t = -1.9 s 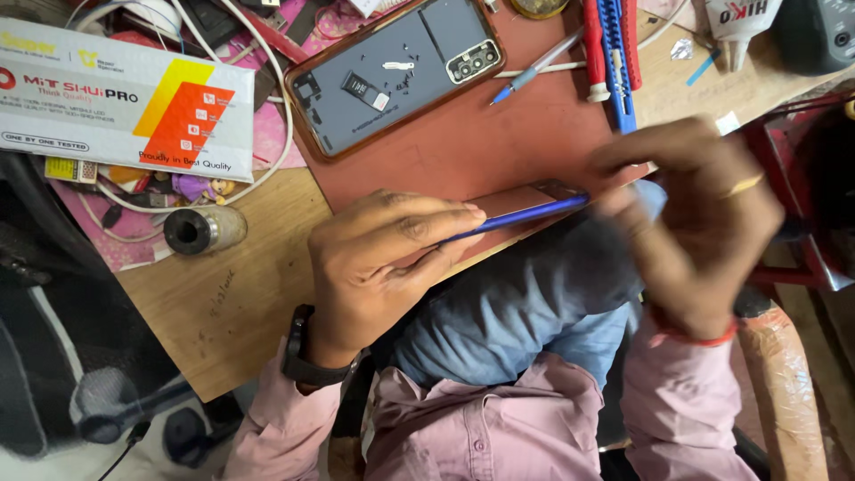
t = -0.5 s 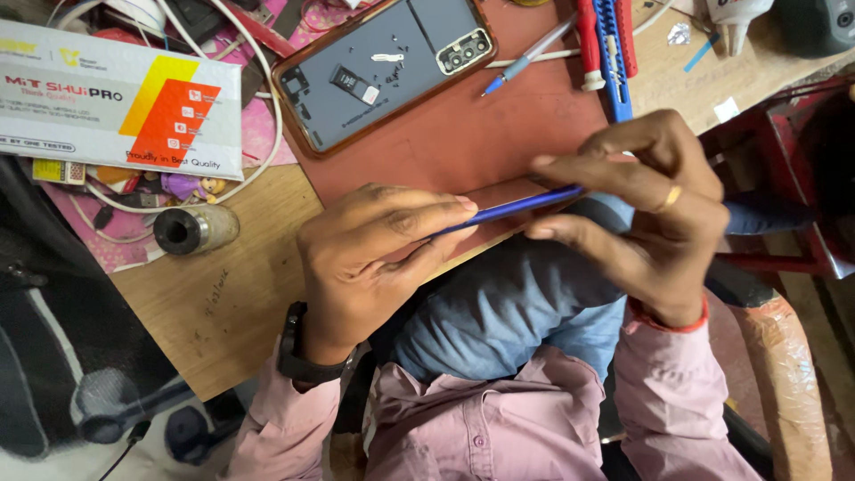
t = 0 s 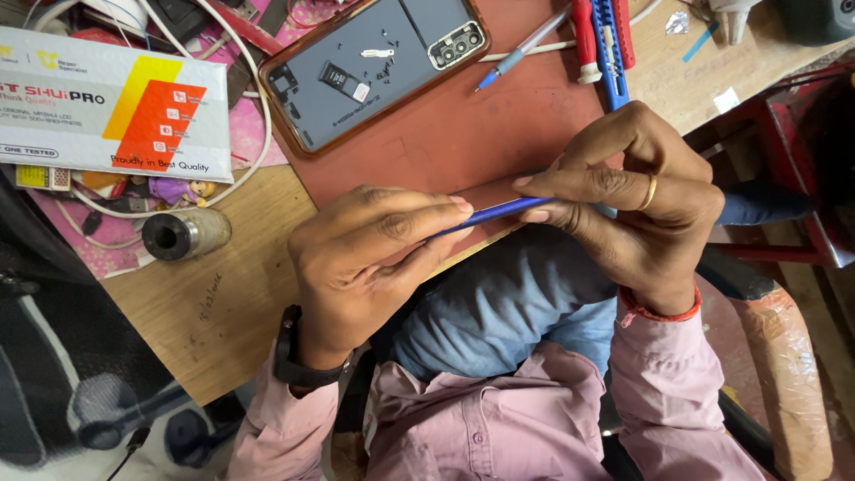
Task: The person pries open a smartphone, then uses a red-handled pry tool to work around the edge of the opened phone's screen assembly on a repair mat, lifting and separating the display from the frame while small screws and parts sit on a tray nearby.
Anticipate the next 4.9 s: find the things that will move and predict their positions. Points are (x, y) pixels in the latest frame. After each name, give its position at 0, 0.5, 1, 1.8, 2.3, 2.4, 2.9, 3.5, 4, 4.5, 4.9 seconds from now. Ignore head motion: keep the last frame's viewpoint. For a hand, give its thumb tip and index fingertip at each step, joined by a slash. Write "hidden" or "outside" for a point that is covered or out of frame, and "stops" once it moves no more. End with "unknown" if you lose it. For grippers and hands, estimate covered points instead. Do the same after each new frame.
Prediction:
blue smartphone with back removed: (484, 214) (459, 210) (363, 294) (320, 310) (357, 291) (374, 299) (368, 239) (372, 246) (368, 261) (370, 254) (353, 256)
left hand: (455, 239)/(451, 214) (411, 238)/(401, 196) (262, 392)/(234, 376) (244, 382)/(204, 384) (278, 351)/(263, 314) (277, 335)/(274, 313) (288, 316)/(296, 270) (286, 299)/(300, 261) (298, 327)/(312, 279) (285, 335)/(290, 276) (230, 344)/(230, 293)
right hand: (523, 219)/(538, 175) (517, 217)/(522, 165) (343, 413)/(354, 368) (294, 380)/(290, 349) (327, 369)/(312, 335) (343, 375)/(328, 347) (414, 253)/(368, 244) (283, 455)/(259, 406) (419, 332)/(403, 321) (396, 292)/(378, 286) (358, 297)/(340, 274)

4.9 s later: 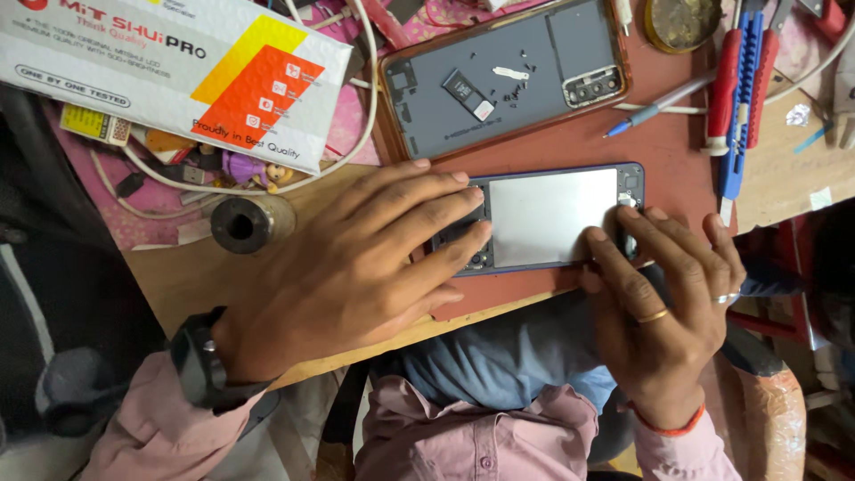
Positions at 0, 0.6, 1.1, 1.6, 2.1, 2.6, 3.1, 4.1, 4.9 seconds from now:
blue smartphone with back removed: (532, 219) (528, 208) (511, 210) stops
red screwdriver with white cap: (724, 84) (724, 84) (724, 84) (724, 84) (724, 84) (678, 108) (593, 98) (488, 97) (587, 176)
small silver metal bracket: (510, 72) (510, 72) (510, 72) (510, 72) (510, 72) (510, 72) (510, 72) hidden (469, 200)
left hand: (450, 294)/(479, 229) (481, 290)/(480, 206) (482, 262)/(481, 196) (465, 243)/(462, 194) (449, 219)/(439, 169) (414, 201)/(424, 165) (387, 174)/(382, 138) (394, 178)/(380, 138) (416, 210)/(422, 189)
right hand: (588, 265)/(594, 233) (483, 277)/(507, 204) (714, 166)/(739, 135) (730, 173)/(684, 126) (723, 170)/(665, 137) (706, 172)/(642, 144) (568, 107)/(545, 75) (497, 58)/(488, 35) (470, 184)/(475, 169)

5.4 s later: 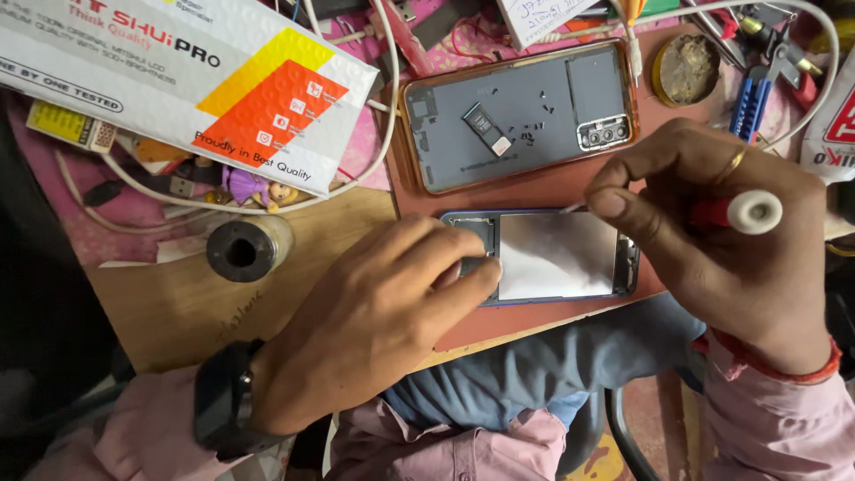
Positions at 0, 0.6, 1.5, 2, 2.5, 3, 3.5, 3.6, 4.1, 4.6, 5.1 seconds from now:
red screwdriver with white cap: (721, 212) (648, 245) (558, 237) (593, 249) (592, 307) (747, 302) (819, 281) (839, 227) (665, 83) (694, 184) (552, 263)
small silver metal bracket: (573, 208) (530, 254) hidden hidden hidden (505, 243) (505, 243) (505, 243) hidden hidden hidden
left hand: (461, 307)/(488, 271) (467, 296)/(487, 271) (457, 282)/(482, 237) (458, 286)/(484, 246) (464, 311)/(485, 268) (494, 324)/(494, 260) (490, 322)/(498, 259) (496, 322)/(500, 256) (470, 315)/(499, 256) (458, 311)/(491, 253) (459, 313)/(472, 267)
right hand: (602, 196)/(613, 190) (554, 246)/(561, 235) (509, 256)/(519, 242) (538, 257)/(520, 247) (562, 299)/(514, 245) (641, 238)/(642, 227) (710, 208)/(736, 197) (665, 185)/(687, 167) (585, 89)/(593, 58) (672, 174)/(656, 146) (542, 265)/(522, 227)

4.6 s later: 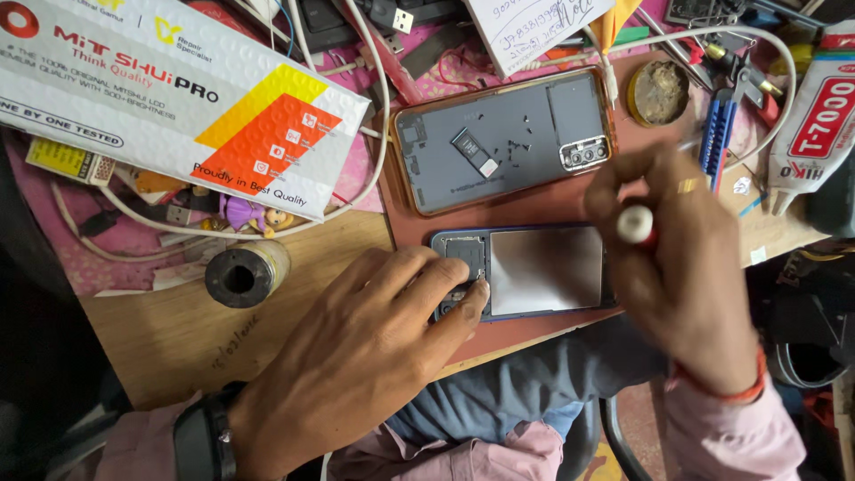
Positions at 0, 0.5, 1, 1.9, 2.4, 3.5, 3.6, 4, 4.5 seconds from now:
red screwdriver with white cap: (641, 231) (533, 296) (570, 293) (637, 328) (582, 352) (597, 344) (601, 343) stops
left hand: (449, 339)/(477, 287) (450, 341)/(461, 300) (442, 340)/(462, 286) (446, 344)/(470, 282) (457, 344)/(477, 280) (465, 345)/(485, 279) (469, 344)/(484, 277) (463, 343)/(486, 277) (467, 344)/(485, 287)
right hand: (631, 214)/(616, 191) (524, 293)/(504, 261) (499, 281)/(495, 254) (650, 339)/(625, 352) (538, 340)/(582, 332) (556, 332)/(593, 325) (556, 335)/(602, 328) (556, 326)/(603, 317) (551, 323)/(592, 316)

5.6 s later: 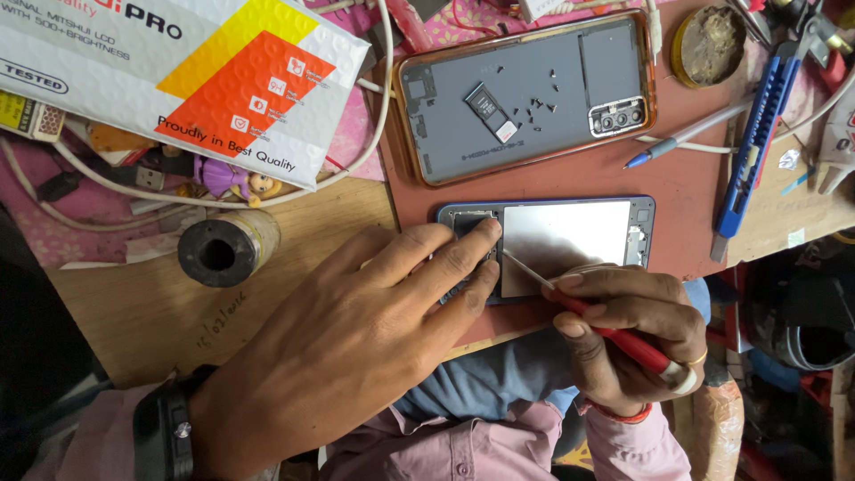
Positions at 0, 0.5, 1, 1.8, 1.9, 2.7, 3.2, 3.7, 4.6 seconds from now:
red screwdriver with white cap: (604, 329) (602, 327) (613, 317) (554, 278) (564, 288) (569, 276) (568, 287) (613, 254) (534, 36)
left hand: (452, 330)/(476, 271) (446, 329)/(476, 267) (460, 334)/(470, 278) (441, 332)/(470, 272) (441, 338)/(473, 274) (448, 331)/(479, 264) (451, 331)/(484, 265) (445, 327)/(481, 273) (472, 336)/(470, 229)
right hand: (559, 316)/(607, 302) (555, 315)/(606, 303) (553, 304)/(585, 296) (558, 298)/(593, 253) (546, 317)/(645, 297) (567, 302)/(667, 278) (577, 284)/(634, 266) (608, 258)/(774, 200) (522, 61)/(546, 19)

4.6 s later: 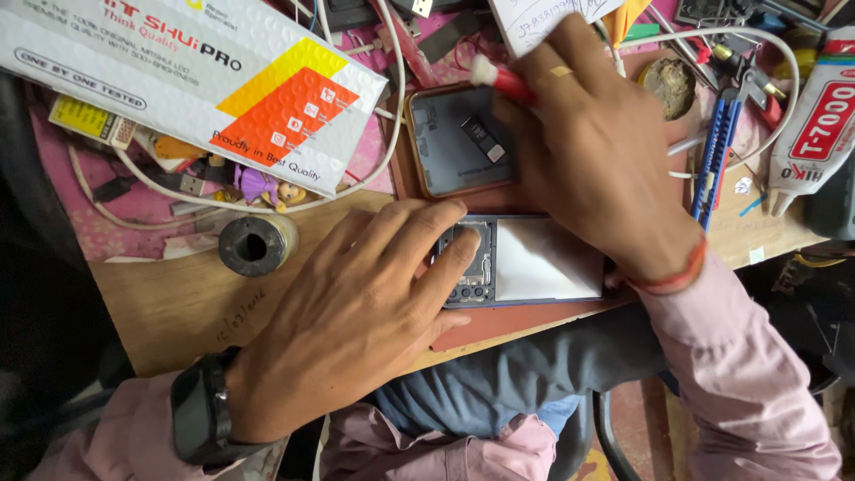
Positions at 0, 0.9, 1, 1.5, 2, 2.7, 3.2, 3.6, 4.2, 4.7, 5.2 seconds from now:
red screwdriver with white cap: (510, 84) (531, 220) (532, 219) (523, 223) (517, 236) (644, 330) (569, 319) (564, 317) (586, 318) (580, 294) (579, 290)
left hand: (462, 330)/(460, 236) (464, 325)/(467, 231) (465, 324)/(468, 230) (467, 326)/(476, 224) (469, 327)/(475, 232) (474, 330)/(491, 218) (479, 330)/(492, 218) (480, 329)/(493, 222) (471, 327)/(492, 224) (463, 327)/(480, 223) (463, 328)/(479, 225)
right hand: (502, 103)/(519, 72) (528, 234)/(512, 195) (529, 230)/(513, 197) (529, 240)/(501, 198) (522, 246)/(491, 206) (640, 330)/(624, 300) (532, 299)/(555, 279) (526, 299)/(546, 277) (550, 301)/(583, 287) (540, 276)/(585, 270) (536, 267)/(578, 267)

